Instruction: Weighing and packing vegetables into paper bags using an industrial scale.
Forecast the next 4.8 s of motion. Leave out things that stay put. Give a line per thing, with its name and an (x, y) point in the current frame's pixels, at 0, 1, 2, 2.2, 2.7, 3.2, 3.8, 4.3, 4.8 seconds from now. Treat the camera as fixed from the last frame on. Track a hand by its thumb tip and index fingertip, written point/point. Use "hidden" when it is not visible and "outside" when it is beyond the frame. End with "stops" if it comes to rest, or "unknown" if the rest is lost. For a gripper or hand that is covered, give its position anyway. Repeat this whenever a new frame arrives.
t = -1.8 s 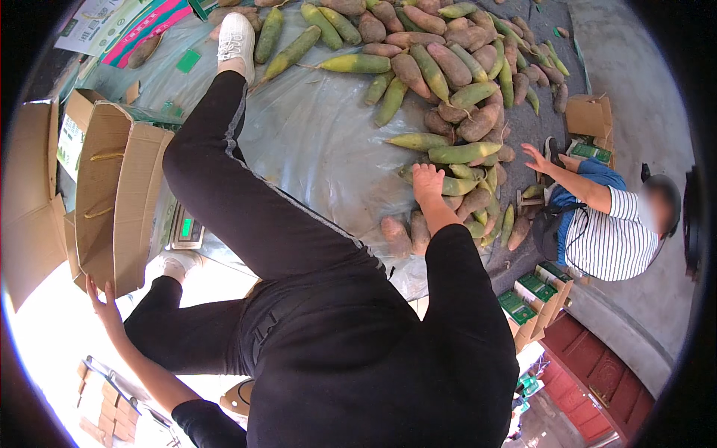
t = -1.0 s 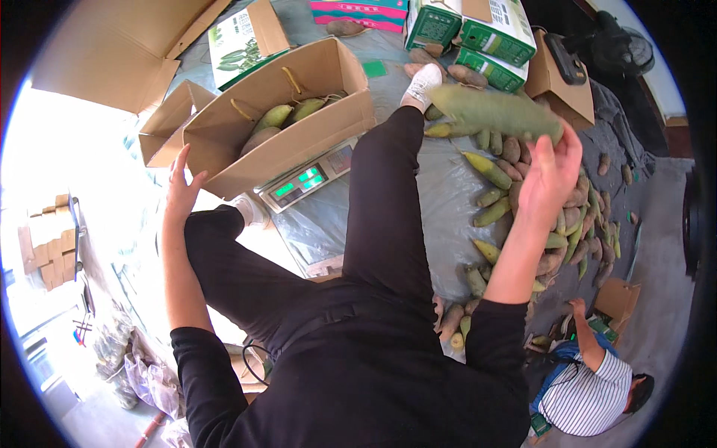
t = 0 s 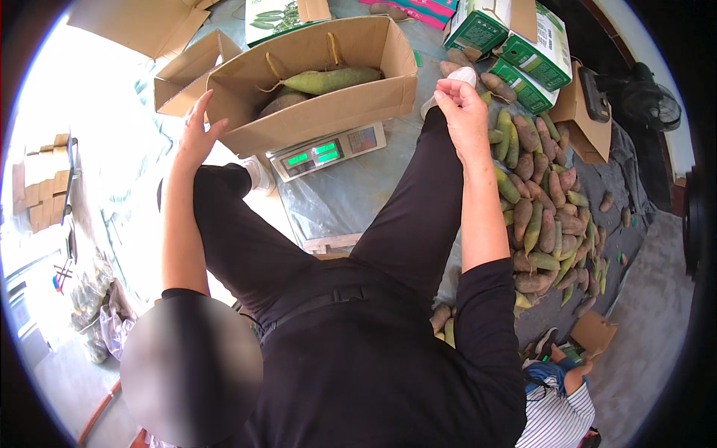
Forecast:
cardboard gift box with yellow rope handles: (311, 85) (310, 83) (271, 82) (216, 103) (184, 214) (180, 226) (208, 267) (204, 288) (203, 286)
left hand: (223, 123)/(211, 91) (213, 104)/(210, 112) (191, 135)/(195, 138) (161, 168)/(165, 167) (154, 268)/(157, 273) (205, 229)/(198, 219) (217, 301)/(222, 300) (223, 311)/(224, 310) (167, 198)/(167, 182)
right hand: (436, 93)/(439, 84) (431, 79)/(434, 77) (351, 19)/(371, 23) (274, 34)/(296, 30) (215, 124)/(225, 127) (333, 130)/(336, 133) (341, 136)/(340, 138) (326, 139)/(325, 141) (368, 95)/(366, 94)

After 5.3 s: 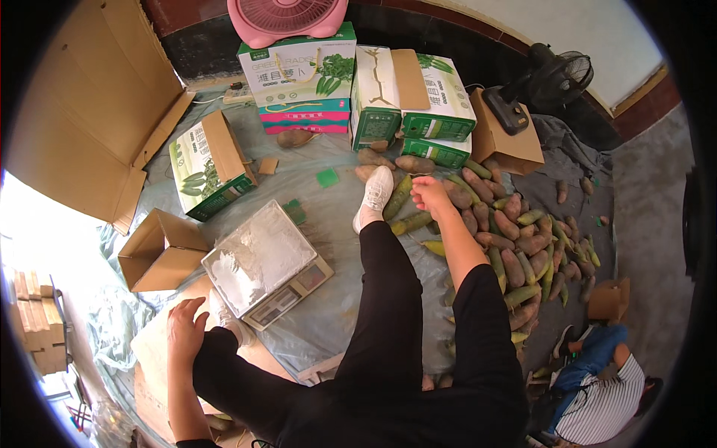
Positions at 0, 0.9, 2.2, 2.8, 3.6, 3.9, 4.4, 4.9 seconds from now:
cardboard gift box with yellow rope handles: (435, 96) (431, 95) (434, 155) (224, 298) (231, 268) (231, 260) (229, 256) (231, 253)
left hand: (206, 316)/(202, 301) (213, 302)/(210, 287) (201, 312)/(197, 299) (229, 335)/(216, 302) (231, 307)/(232, 305) (231, 299)/(230, 294) (204, 302)/(196, 285) (212, 317)/(218, 319)
right hand: (413, 187)/(411, 182) (400, 135)/(413, 131) (510, 183)/(517, 180) (319, 238)/(327, 230) (309, 216)/(308, 207) (306, 222)/(306, 207) (312, 220)/(307, 213) (323, 247)/(323, 245)

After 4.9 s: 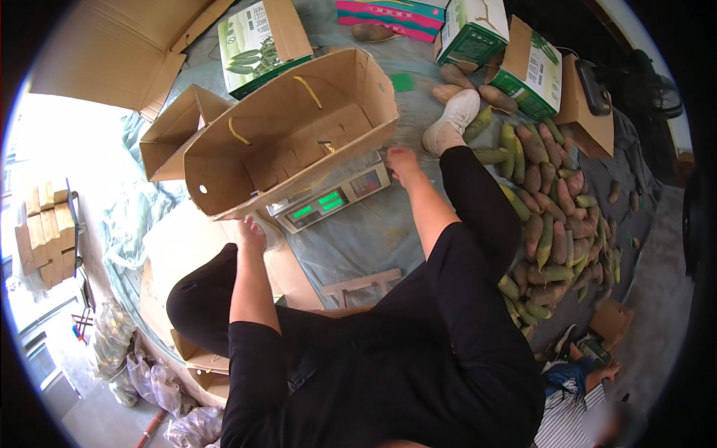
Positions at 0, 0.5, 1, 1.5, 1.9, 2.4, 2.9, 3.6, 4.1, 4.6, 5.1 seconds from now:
cardboard gift box with yellow rope handles: (291, 132) (291, 132) (291, 132) (291, 132) (291, 132) (301, 160) (296, 179) (319, 203) (327, 194) (332, 170) (389, 187)
digital weighing scale: (330, 193) (341, 195) (333, 204) (341, 214) (341, 223) (337, 216) stops
left hand: (241, 211)/(245, 214) (275, 206)/(281, 208) (274, 210)/(273, 206) (277, 213)/(279, 209) (276, 222)/(281, 225) (193, 179)/(207, 171) (204, 205)/(195, 178) (283, 234)/(277, 202) (273, 239)/(270, 233) (285, 235)/(282, 230) (277, 235)/(276, 228)
right hand: (387, 153)/(386, 150) (388, 152)/(384, 152) (383, 152)/(384, 163) (396, 168)/(394, 176) (391, 178)/(390, 183) (422, 92)/(417, 98) (402, 131)/(398, 116) (500, 181)/(499, 172) (455, 254)/(453, 253) (462, 223)/(462, 215) (454, 248)/(454, 245)

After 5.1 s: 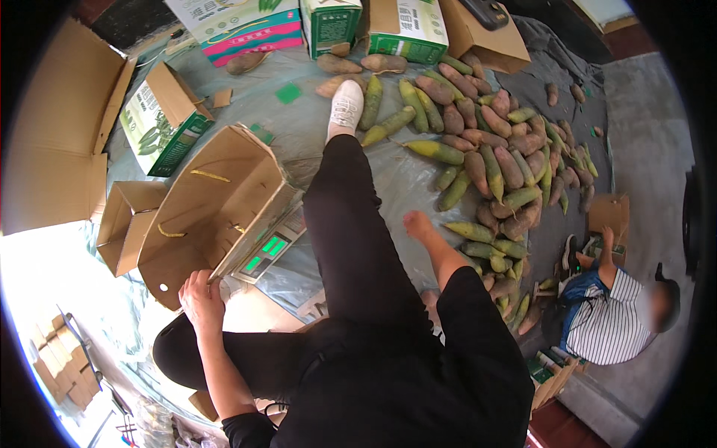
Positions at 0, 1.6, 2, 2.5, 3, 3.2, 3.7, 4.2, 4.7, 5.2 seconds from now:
cardboard gift box with yellow rope handles: (216, 213) (232, 187) (214, 194) (198, 222) (195, 232) (196, 231) (218, 213) (208, 230) (221, 217) (236, 184)
mottled green radish: (389, 125) (389, 125) (391, 129) (414, 144) (394, 120) (335, 93) (193, 230) (226, 210) stops
right hand: (404, 221)/(403, 219) (358, 162)/(354, 155) (378, 169)/(378, 170) (441, 142)/(442, 135) (436, 99)/(435, 92) (397, 44)/(387, 33) (163, 224)/(154, 219) (329, 97)/(322, 91) (419, 172)/(418, 168) (394, 158)/(395, 146)

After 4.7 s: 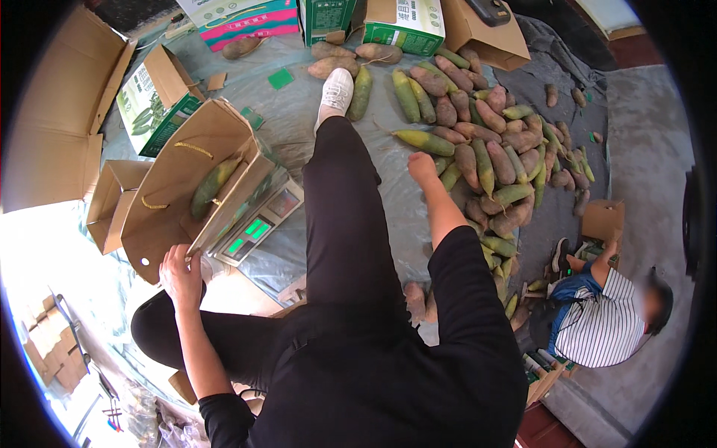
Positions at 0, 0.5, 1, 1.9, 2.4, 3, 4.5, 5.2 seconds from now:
cardboard gift box with yellow rope handles: (199, 188) (206, 184) (194, 189) (187, 189) (189, 190) (181, 200) (199, 187) (195, 185)
green radish with yellow tip: (425, 142) (428, 143) (430, 150) (434, 151) (260, 62) (217, 189) hidden hidden
right hand: (411, 161)/(410, 157) (386, 145)/(389, 134) (395, 149)/(393, 147) (464, 115)/(460, 107) outside (191, 162)/(192, 160) (431, 229)/(428, 218) (457, 223)/(455, 219)

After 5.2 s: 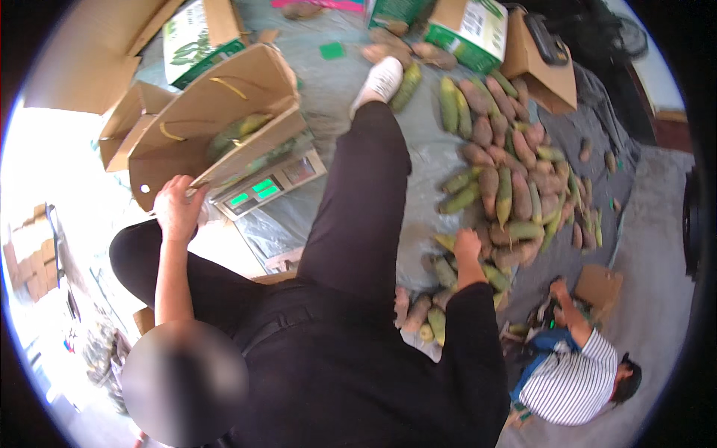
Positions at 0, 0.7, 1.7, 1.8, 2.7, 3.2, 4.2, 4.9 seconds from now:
cardboard gift box with yellow rope handles: (216, 125) (219, 128) (211, 129) (210, 128) (200, 139) (215, 132) (220, 130) (225, 129)
pale green radish: (450, 243) (463, 244) (445, 199) (435, 171) (212, 169) hidden hidden hidden
right hand: (461, 241)/(460, 236) (430, 245)/(428, 239) (483, 196)/(485, 194) (480, 168)/(482, 166) (214, 140)/(217, 141) (436, 131)/(436, 132) (498, 240)/(512, 238) (497, 241)/(495, 238)

